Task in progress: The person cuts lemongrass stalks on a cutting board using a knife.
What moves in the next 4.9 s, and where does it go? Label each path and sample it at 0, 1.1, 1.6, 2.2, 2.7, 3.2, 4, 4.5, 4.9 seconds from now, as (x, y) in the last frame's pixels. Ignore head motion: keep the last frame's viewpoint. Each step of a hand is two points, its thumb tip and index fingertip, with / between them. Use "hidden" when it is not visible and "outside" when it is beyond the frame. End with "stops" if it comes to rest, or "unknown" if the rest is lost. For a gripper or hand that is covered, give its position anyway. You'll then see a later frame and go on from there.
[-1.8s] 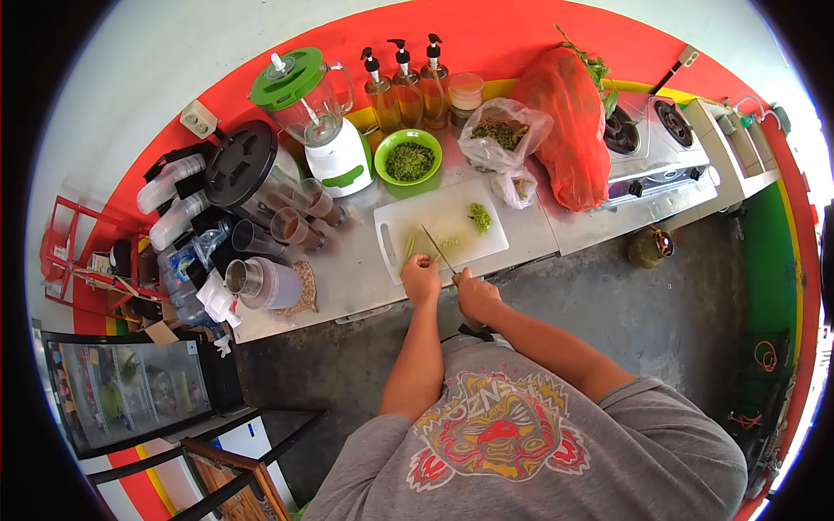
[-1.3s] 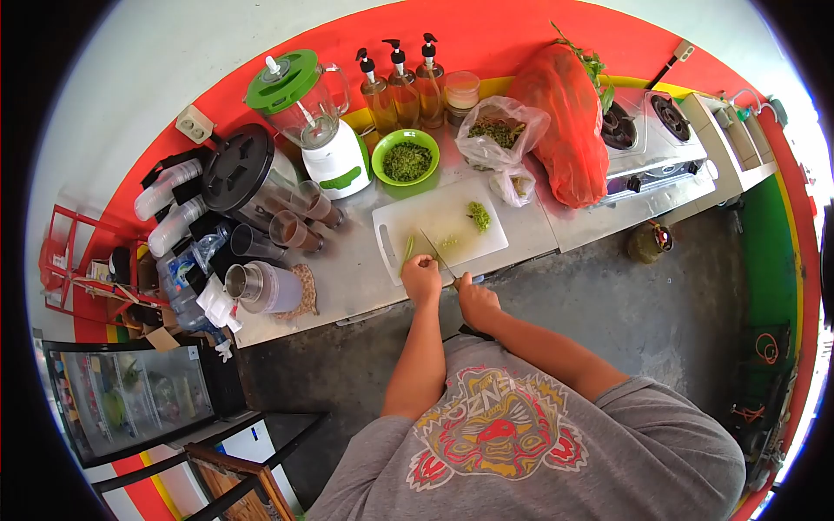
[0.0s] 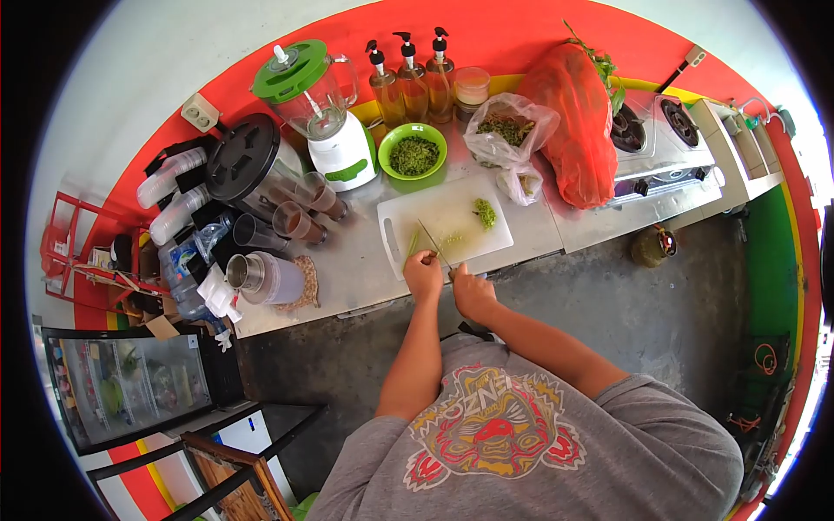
kitchen knife with wooden handle: (439, 251) (436, 250) (478, 233) (460, 238) (456, 236) (455, 240) (455, 244) (453, 250) (483, 229)
short lemongrass stalk piece: (435, 254) (435, 258) (444, 252) (454, 245) (454, 246) (454, 247) (452, 248) hidden hidden
left hand: (434, 259)/(433, 255) (432, 259)/(431, 258) (438, 254)/(436, 254) (454, 249)/(453, 246) (452, 249)/(452, 246) (452, 250)/(450, 246) (450, 251)/(449, 247) (441, 247)/(442, 248) (441, 242)/(441, 243)
right hand: (460, 287)/(465, 275) (457, 287)/(463, 275) (493, 271)/(499, 263) (474, 283)/(486, 267) (476, 274)/(482, 260) (477, 283)/(481, 267) (475, 281)/(482, 274) (472, 291)/(479, 276) (496, 271)/(506, 258)

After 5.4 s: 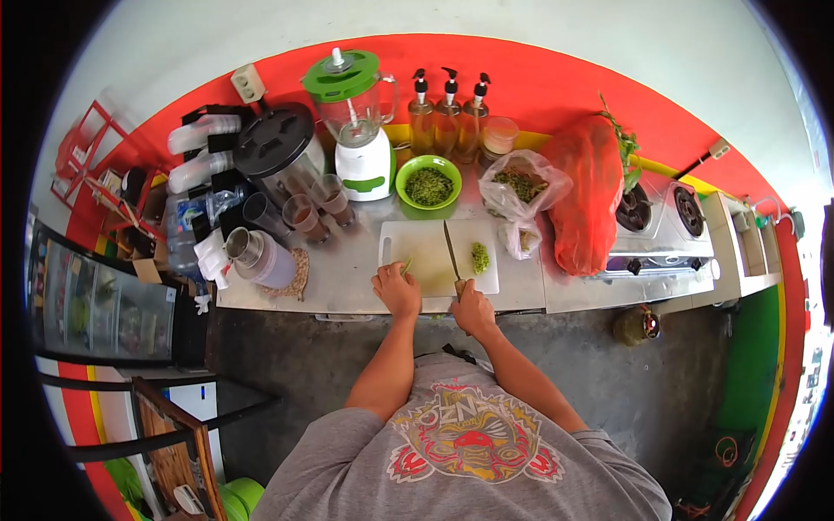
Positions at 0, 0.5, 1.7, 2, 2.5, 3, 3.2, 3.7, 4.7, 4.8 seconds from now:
kitchen knife with wooden handle: (453, 260) (430, 262) (451, 278) (450, 273) stops
lemongrass stalk: (403, 271) (408, 278) (444, 279) stops
left hand: (407, 276)/(404, 268) (409, 278)/(408, 273) (440, 280)/(443, 276) stops
right hand: (457, 303)/(469, 291) (434, 304)/(446, 291) (457, 322)/(464, 310) (458, 318)/(466, 304) (457, 321)/(465, 309) (456, 317)/(464, 304) stops

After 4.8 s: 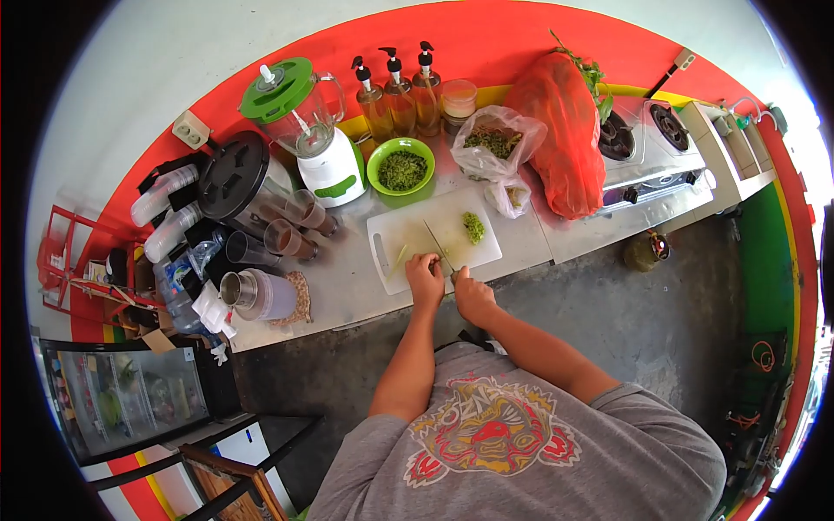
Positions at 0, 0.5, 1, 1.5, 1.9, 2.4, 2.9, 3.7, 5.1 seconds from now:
kitchen knife with wooden handle: (443, 253) (445, 257) (441, 253) (442, 257) (441, 258) (438, 255) (437, 256) (437, 264) (465, 245)
right hand: (463, 293)/(467, 278) (462, 294)/(467, 284) (460, 292)/(466, 279) (462, 299)/(466, 285) (460, 302)/(465, 288) (459, 294)/(463, 281) (460, 295)/(463, 281) (459, 304)/(462, 290) (483, 289)/(493, 270)

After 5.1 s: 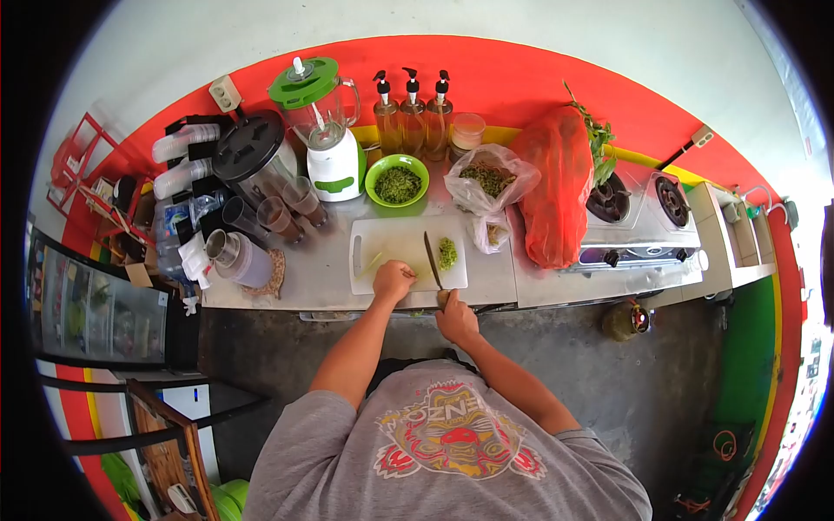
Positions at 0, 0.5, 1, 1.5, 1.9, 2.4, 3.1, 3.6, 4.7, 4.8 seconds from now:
kitchen knife with wooden handle: (434, 267) (420, 274) (421, 280) (421, 276) (419, 276) (419, 284) (417, 280) (416, 279) (413, 278) (411, 272)
left hand: (415, 279)/(413, 275) (413, 277)/(415, 277) (411, 277)/(414, 277) (408, 278)/(413, 278) (406, 282)/(413, 280) (395, 287)/(409, 283) stops
right hand: (440, 312)/(455, 297) (428, 311)/(441, 303) (428, 312)/(443, 311) (424, 309)/(439, 307) (431, 318)/(438, 309) (431, 327)/(437, 315) (427, 325)/(433, 314) (427, 323)/(433, 316) (422, 324)/(431, 313) (423, 317)/(432, 306)

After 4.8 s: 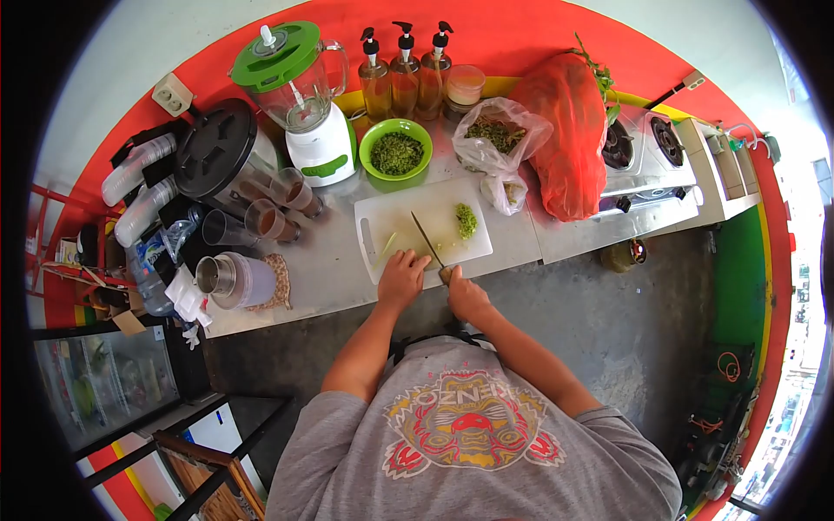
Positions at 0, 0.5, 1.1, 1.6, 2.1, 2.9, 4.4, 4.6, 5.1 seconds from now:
kitchen knife with wooden handle: (431, 247) (432, 250) (457, 247) (469, 248) (445, 252) (443, 252) (436, 255) stops
left hand: (421, 270)/(428, 260) (421, 269)/(428, 259) (421, 270)/(430, 260) (430, 260)/(438, 252) stops
right hand: (454, 293)/(460, 279) (456, 296)/(460, 283) (487, 284)/(488, 276) (489, 290)/(496, 274) (469, 294)/(476, 280) (470, 299)/(473, 281) (460, 308)/(465, 284) stops

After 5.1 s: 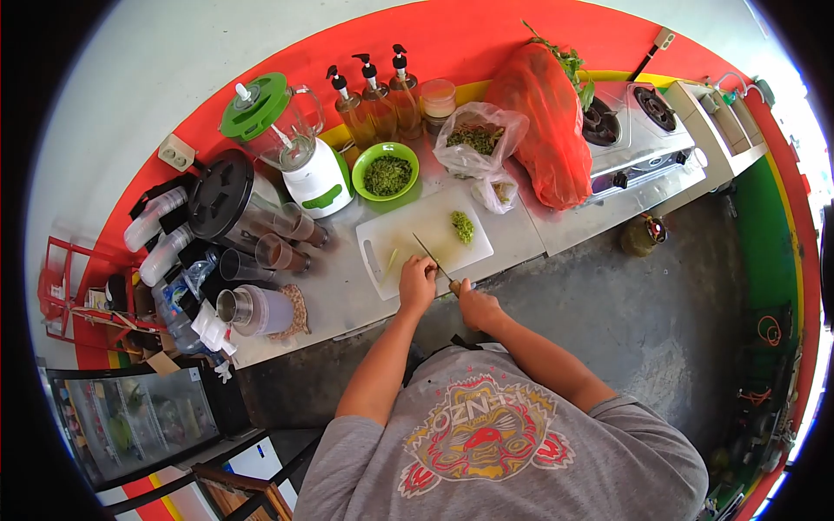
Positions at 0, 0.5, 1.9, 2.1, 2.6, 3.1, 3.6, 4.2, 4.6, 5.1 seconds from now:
kitchen knife with wooden handle: (437, 263) (433, 259) (431, 272) (447, 262) (465, 239) (445, 255) (448, 256) (436, 262) stops
thin lemongrass stalk: (392, 258) (392, 258) (392, 258) (392, 258) (392, 258) (389, 263) (424, 262) (429, 254) stops
left hand: (433, 272)/(434, 270) (432, 272)/(431, 269) (420, 273)/(419, 274) (422, 275)/(420, 275) (420, 274)/(419, 273) (386, 274)/(384, 268) (416, 267)/(417, 260) (424, 260)/(427, 256) stops
right hand: (471, 314)/(470, 291) (470, 312)/(469, 286) (464, 308)/(468, 294) (480, 301)/(483, 287) (492, 283)/(498, 264) (466, 297)/(474, 280) (464, 294)/(475, 282) (451, 293)/(464, 294) stops

